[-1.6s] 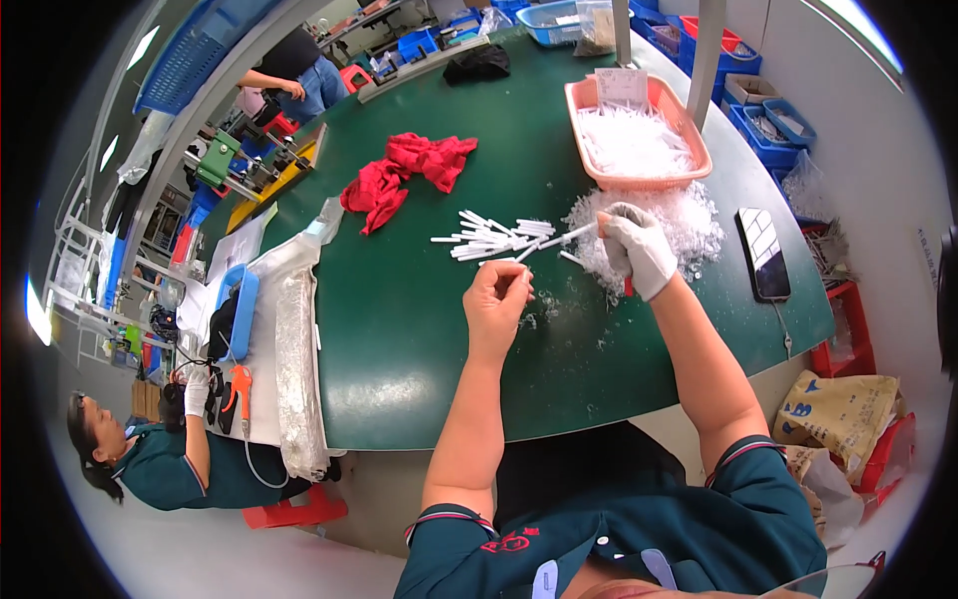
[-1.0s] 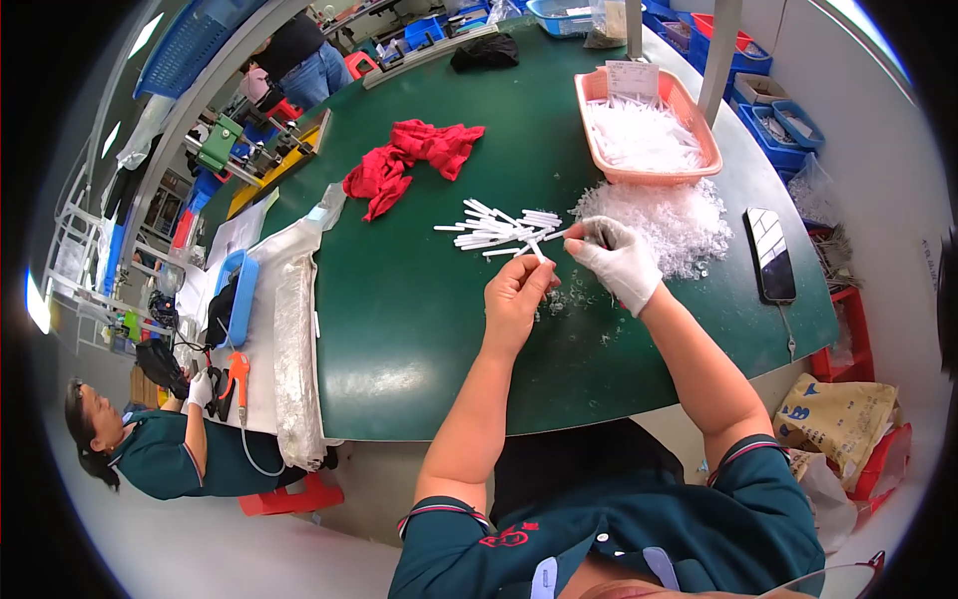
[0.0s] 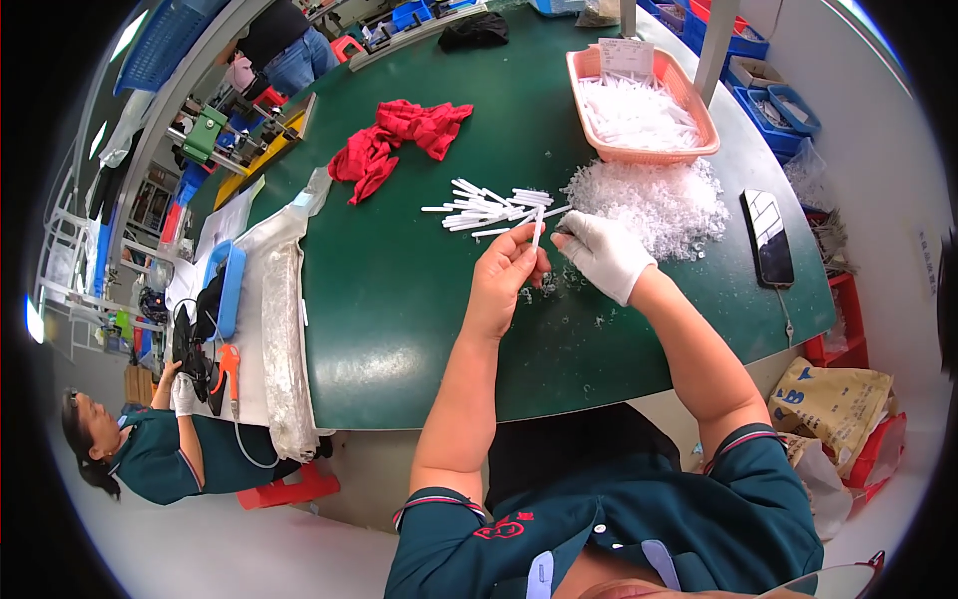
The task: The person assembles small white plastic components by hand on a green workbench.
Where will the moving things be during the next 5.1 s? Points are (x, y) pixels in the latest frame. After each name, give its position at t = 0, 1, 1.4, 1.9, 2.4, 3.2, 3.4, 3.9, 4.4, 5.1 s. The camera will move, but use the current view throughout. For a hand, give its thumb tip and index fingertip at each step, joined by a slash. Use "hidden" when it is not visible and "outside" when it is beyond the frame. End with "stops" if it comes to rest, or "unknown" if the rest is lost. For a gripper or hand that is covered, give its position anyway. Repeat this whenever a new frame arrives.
red-handled trimming knife: hidden hidden hidden (652, 230) (612, 287) (600, 282) (597, 281) (611, 277) (647, 231) (566, 239)
small white plastic tube: (537, 229) (531, 222) (570, 262) (578, 153) hidden hidden hidden hidden hidden hidden
small white plastic tube: (518, 225) (518, 225) (518, 225) (518, 225) (523, 235) (551, 251) (550, 247) (547, 243) (541, 242) (539, 245)
left hand: (532, 249)/(542, 227) (529, 243)/(523, 224) (551, 263)/(561, 256) (488, 225)/(490, 217) (515, 247)/(513, 242) (554, 262)/(555, 257) (546, 256)/(550, 262) (538, 252)/(533, 249) (534, 252)/(527, 248) (539, 253)/(535, 246)
right hand: (554, 242)/(567, 237) (576, 213)/(590, 219) (570, 241)/(581, 245) (591, 164)/(602, 179) (549, 229)/(557, 235) (552, 241)/(554, 230) (547, 229)/(551, 234) (561, 231)/(566, 233) (650, 153)/(655, 166) (543, 254)/(568, 241)

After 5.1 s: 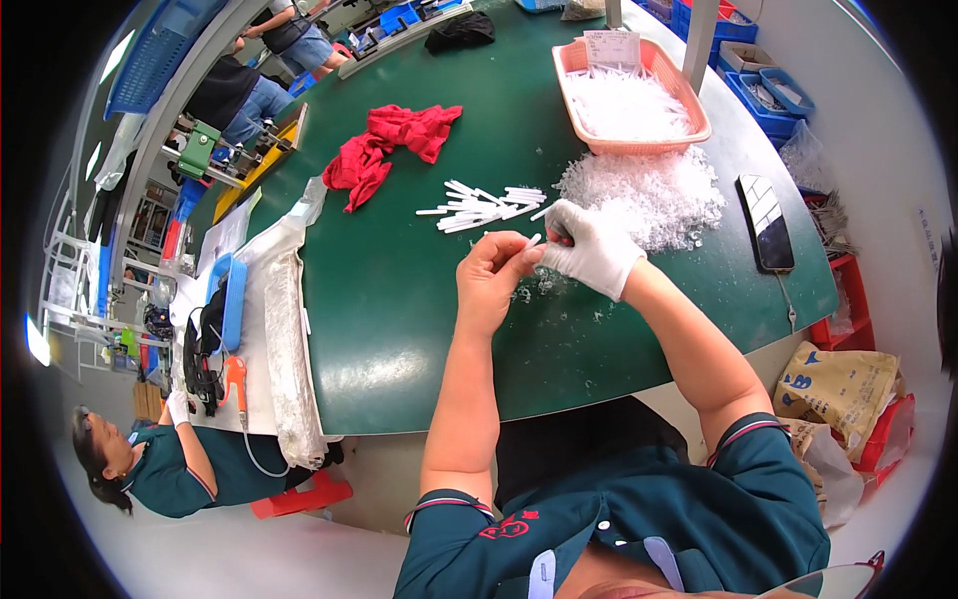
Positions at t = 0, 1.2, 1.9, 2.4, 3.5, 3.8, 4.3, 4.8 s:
red-handled trimming knife: (560, 235) hidden (616, 263) (609, 264) (562, 237) (573, 234) (627, 264) (554, 245)
small white plastic tube: (531, 243) (530, 240) (551, 199) hidden hidden hidden hidden hidden
small white plastic tube: (488, 243) (488, 243) (488, 243) (508, 254) (528, 242) (533, 248) (521, 253) (497, 243)
left hand: (534, 250)/(529, 243) (529, 251)/(526, 244) (494, 236)/(497, 229) (499, 257)/(501, 250) (536, 253)/(524, 246) (548, 261)/(538, 251) (528, 252)/(518, 225) (497, 243)/(483, 231)
right hand: (537, 251)/(562, 236) (536, 253)/(560, 252) (580, 191)/(585, 209) (588, 184)/(577, 193) (537, 251)/(549, 238) (545, 240)/(551, 235) (576, 195)/(589, 198) (530, 265)/(546, 257)

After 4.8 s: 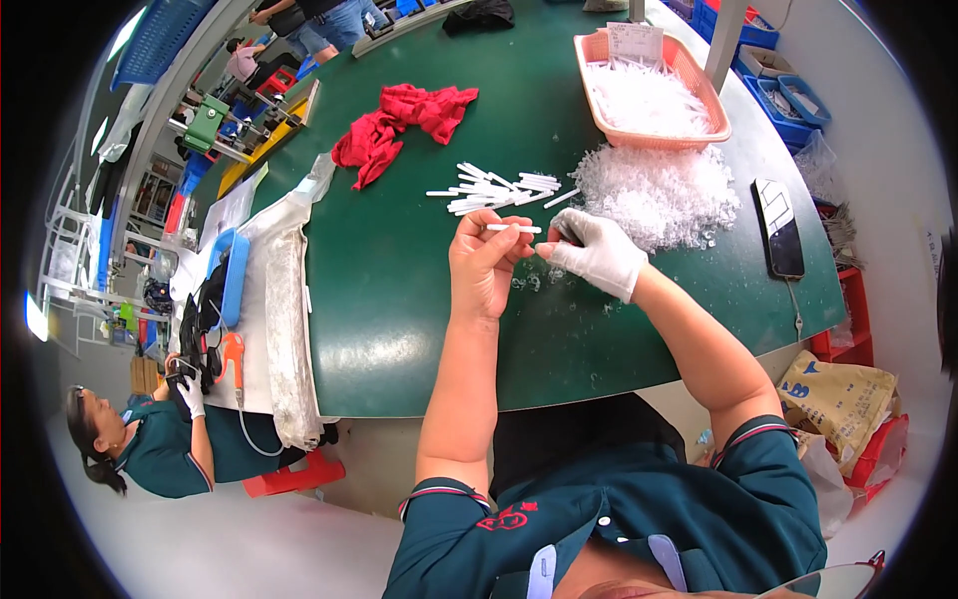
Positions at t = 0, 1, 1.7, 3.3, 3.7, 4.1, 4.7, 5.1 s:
red-handled trimming knife: (567, 234) hidden (636, 245) hidden hidden hidden hidden hidden
small white plastic tube: (513, 228) (529, 237) (578, 156) hidden hidden hidden hidden hidden
small white plastic tube: hidden hidden hidden hidden hidden (513, 250) (546, 227) (522, 230)
left hand: (510, 228)/(496, 215) (528, 239)/(515, 230) (501, 214)/(499, 211) (508, 258)/(507, 245) (509, 261)/(505, 250) (518, 257)/(519, 233) (541, 243)/(538, 231) (523, 235)/(531, 229)
right hand: (542, 253)/(559, 246) (544, 240)/(560, 243) (602, 157)/(603, 172) (551, 219)/(562, 215) (546, 232)/(556, 222) (547, 227)/(557, 218) (544, 221)/(554, 221) (547, 204)/(553, 213)

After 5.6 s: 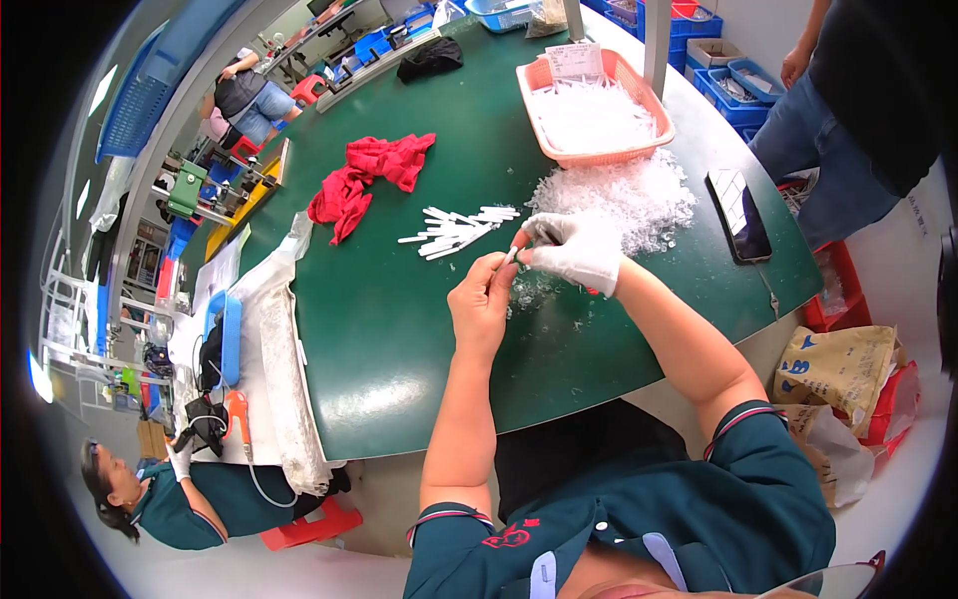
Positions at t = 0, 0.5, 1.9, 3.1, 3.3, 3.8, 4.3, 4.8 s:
red-handled trimming knife: (590, 288) (544, 240) hidden hidden (538, 256) (609, 243) (602, 244) (601, 254)
small white plastic tube: (510, 256) (514, 262) (513, 260) (512, 258) (509, 256) (560, 155) hidden hidden
small white plastic tube: (522, 230) (522, 230) (522, 230) (522, 230) (522, 230) (522, 230) (513, 250) (505, 268)
right hand: (520, 255)/(522, 249) (519, 254)/(524, 246) (510, 268)/(535, 259) (510, 265)/(535, 263) (515, 272)/(538, 265) (571, 171)/(571, 184) (537, 252)/(529, 248) (537, 280)/(530, 281)

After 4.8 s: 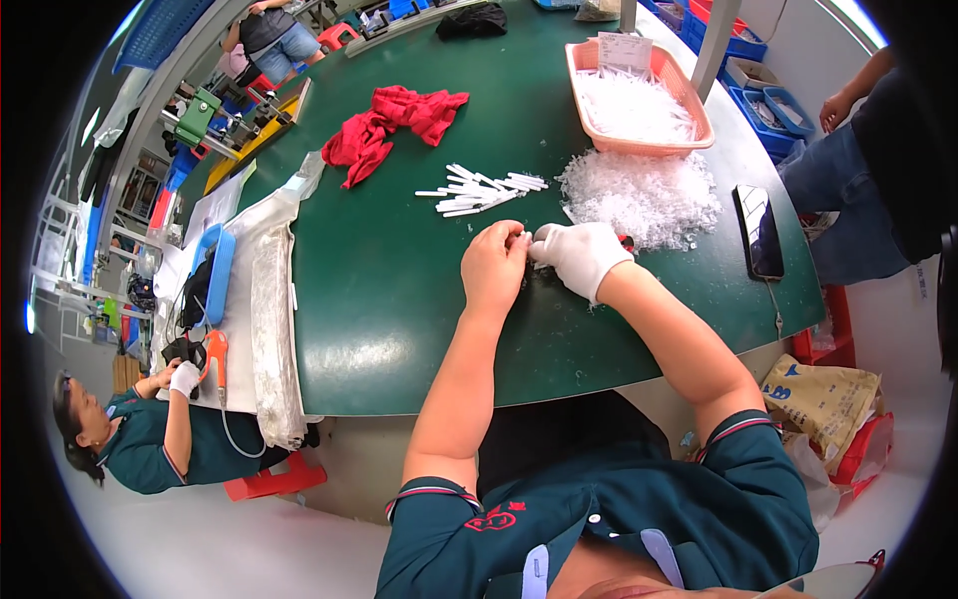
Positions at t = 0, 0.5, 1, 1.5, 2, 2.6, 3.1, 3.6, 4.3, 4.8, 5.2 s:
red-handled trimming knife: (624, 241) hidden hidden hidden hidden (614, 264) (612, 268) (619, 205) (602, 260) (596, 196) (573, 221)
small white plastic tube: (528, 237) (530, 241) (534, 224) (542, 227) (543, 225) (555, 201) (559, 193) hidden hidden hidden hidden
small white plastic tube: (572, 214) (572, 214) (572, 214) (572, 214) (572, 214) (572, 214) (572, 214) hidden hidden (526, 209) (540, 218)
left hand: (523, 235)/(517, 230) (518, 249)/(515, 237) (530, 235)/(532, 218) (531, 236)/(538, 222) (530, 238)/(538, 222) (520, 227)/(517, 223) (560, 242)/(569, 230) (563, 233)/(575, 220) (530, 239)/(527, 231) (533, 219)/(533, 208) (539, 232)/(536, 219)
right hand: (556, 256)/(548, 255) (554, 228)/(567, 220) (541, 232)/(558, 226) (537, 235)/(555, 228) (539, 237)/(559, 235) (577, 191)/(580, 208) (582, 182)/(586, 205) (606, 114)/(587, 128) (575, 181)/(573, 193) (564, 197)/(568, 194) (546, 229)/(557, 215)

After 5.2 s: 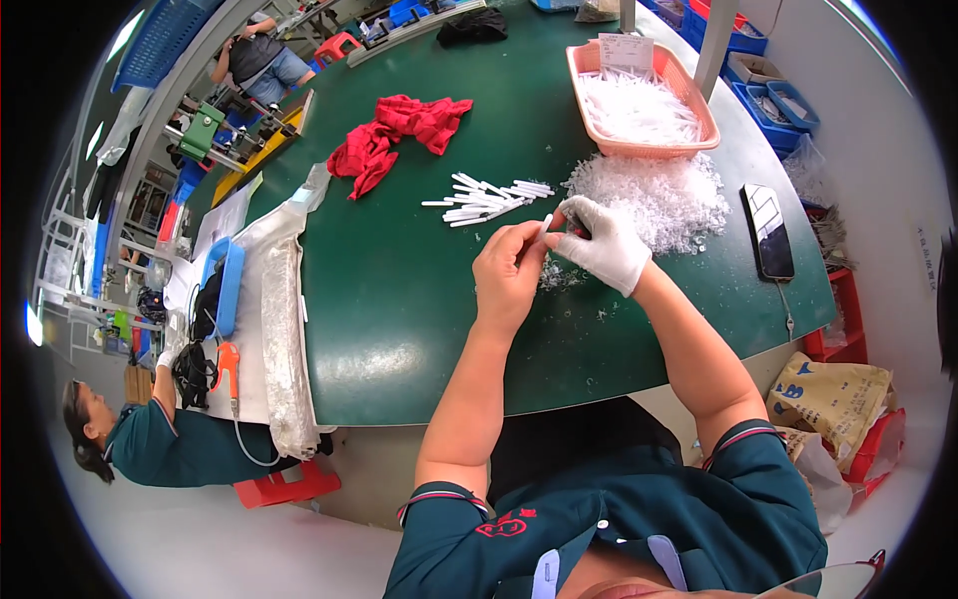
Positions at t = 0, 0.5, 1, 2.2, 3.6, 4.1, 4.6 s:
red-handled trimming knife: (578, 228) (577, 228) hidden (621, 241) (569, 221) (584, 225) (605, 282)
small white plastic tube: (545, 226) (554, 225) (556, 224) (579, 154) hidden hidden hidden
small white plastic tube: hidden hidden hidden hidden (495, 214) (547, 239) (556, 207)
left hand: (545, 241)/(542, 228) (542, 239)/(545, 226) (540, 243)/(547, 229) (515, 246)/(526, 224) (497, 227)/(497, 211) (538, 242)/(536, 231) (506, 235)/(504, 228)
right hand: (552, 237)/(562, 222) (546, 235)/(564, 228) (553, 234)/(568, 231) (606, 150)/(602, 169) (545, 231)/(562, 229) (550, 228)/(564, 222) (578, 201)/(579, 217)

